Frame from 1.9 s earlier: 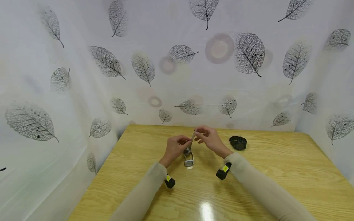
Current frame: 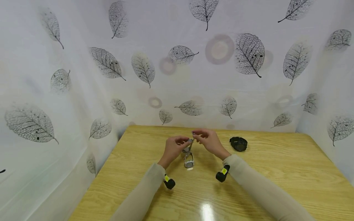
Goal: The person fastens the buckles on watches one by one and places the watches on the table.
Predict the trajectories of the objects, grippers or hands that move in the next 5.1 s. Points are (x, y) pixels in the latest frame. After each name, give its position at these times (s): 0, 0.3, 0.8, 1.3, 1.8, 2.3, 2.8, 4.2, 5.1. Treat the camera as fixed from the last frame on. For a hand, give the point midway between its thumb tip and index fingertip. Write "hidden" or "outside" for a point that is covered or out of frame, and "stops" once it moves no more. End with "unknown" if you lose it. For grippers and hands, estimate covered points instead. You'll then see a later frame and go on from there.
right hand: (192, 134) (192, 134) (191, 137) (191, 141) (192, 143) (193, 141) (192, 142) (192, 141) (192, 139)

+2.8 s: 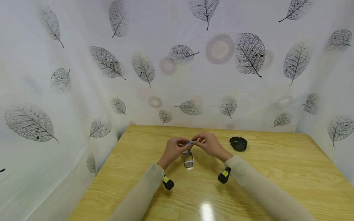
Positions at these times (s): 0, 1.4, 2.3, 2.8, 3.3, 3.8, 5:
gray-strapped wristwatch: (187, 148) (188, 148) (188, 147) (189, 146) (190, 146) (189, 140) (189, 141)
left hand: (191, 144) (191, 142) (190, 141) (190, 140) (191, 139) (186, 133) (187, 136)

